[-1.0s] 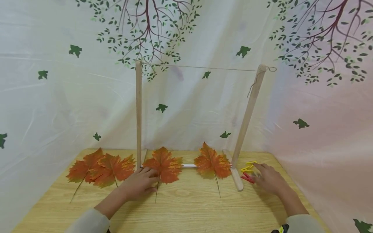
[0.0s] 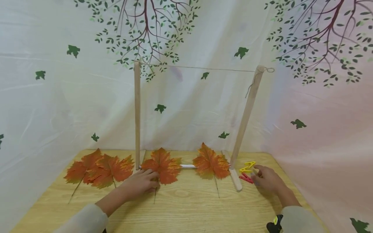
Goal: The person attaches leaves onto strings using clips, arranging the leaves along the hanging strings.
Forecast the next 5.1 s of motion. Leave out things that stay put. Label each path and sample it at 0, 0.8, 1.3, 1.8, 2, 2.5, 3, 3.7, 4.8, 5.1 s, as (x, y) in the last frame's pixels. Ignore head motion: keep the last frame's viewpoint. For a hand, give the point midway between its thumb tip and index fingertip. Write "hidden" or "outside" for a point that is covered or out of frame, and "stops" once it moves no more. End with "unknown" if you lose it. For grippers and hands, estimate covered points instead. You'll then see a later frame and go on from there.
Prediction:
orange maple leaf: (163, 166) (163, 166) (162, 167) (168, 166) (172, 166) (174, 161) (182, 152) (200, 140) (220, 124) (222, 123)
gray clothespin: (255, 173) (257, 172) (259, 171) (259, 164) (259, 159) (258, 145) (260, 127) (267, 96) (253, 61) (247, 60)
left hand: (158, 189) (160, 189) (163, 183) (169, 173) (170, 169) (175, 158) (188, 141) (206, 121) (226, 102) (230, 99)
right hand: (253, 172) (255, 172) (258, 171) (257, 164) (256, 159) (257, 145) (259, 128) (266, 95) (253, 55) (247, 54)

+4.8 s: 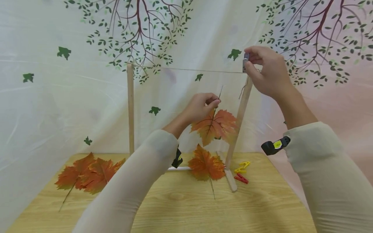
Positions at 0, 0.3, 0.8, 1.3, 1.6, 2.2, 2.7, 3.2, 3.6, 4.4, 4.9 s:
orange maple leaf: (214, 126) (217, 124) (224, 119) (223, 118) (223, 118) (225, 117) (229, 117) stops
gray clothespin: (245, 63) (240, 62) (236, 63) (236, 64) (235, 66) (235, 67) (235, 70) (235, 73) stops
left hand: (220, 103) (223, 100) (229, 94) (229, 93) (229, 94) (230, 93) (233, 91) (233, 92) (233, 91) (230, 92) (223, 96)
right hand: (245, 57) (240, 56) (238, 55) (238, 56) (237, 57) (236, 59) (236, 61) (236, 64) (236, 65) (236, 65) (240, 63)

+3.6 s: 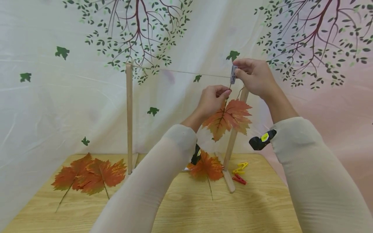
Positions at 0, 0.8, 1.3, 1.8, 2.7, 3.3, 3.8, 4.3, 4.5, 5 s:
left hand: (231, 92) (228, 94) (222, 97) (210, 111) (204, 142) (208, 163) (209, 176) (210, 182) (210, 183) (211, 187)
right hand: (234, 67) (235, 66) (238, 65) (253, 70) (262, 111) (254, 139) (244, 160) (239, 175) (238, 178) (237, 181)

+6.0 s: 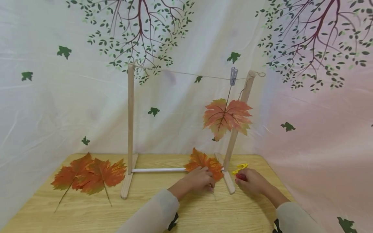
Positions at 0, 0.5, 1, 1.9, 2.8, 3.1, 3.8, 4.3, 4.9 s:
orange maple leaf: (205, 164) (201, 164) (199, 165) (201, 164) (205, 160) (200, 160) (201, 148) (201, 136) (201, 128)
red clothespin: (240, 176) (242, 175) (244, 170) (246, 158) (248, 139) (248, 132) (245, 112) (240, 93) (234, 75)
left hand: (213, 191) (213, 191) (214, 188) (215, 171) (214, 152) (214, 146) (214, 127) (214, 112) (213, 101)
right hand: (238, 180) (239, 180) (240, 172) (244, 160) (246, 142) (246, 135) (243, 113) (240, 90) (233, 72)

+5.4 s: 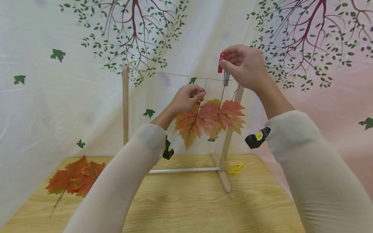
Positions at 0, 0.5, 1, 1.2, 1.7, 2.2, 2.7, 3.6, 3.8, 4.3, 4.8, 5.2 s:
red clothespin: (221, 63) (211, 66) (209, 69) (209, 70) (208, 73) (209, 73) (209, 73) (209, 74) (209, 73) (208, 73) (206, 78) (207, 79)
right hand: (222, 59) (212, 62) (210, 65) stops

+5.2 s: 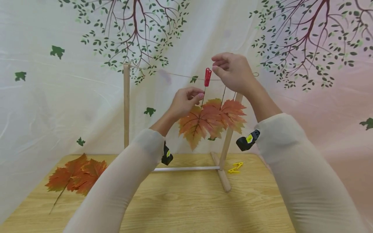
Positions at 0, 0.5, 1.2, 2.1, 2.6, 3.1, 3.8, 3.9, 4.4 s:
left hand: (204, 95) (194, 99) (178, 111) (155, 144) (139, 162) (121, 173) (109, 184) stops
right hand: (212, 64) (233, 64) (259, 79) (255, 127) (245, 148) (237, 161) (233, 169) stops

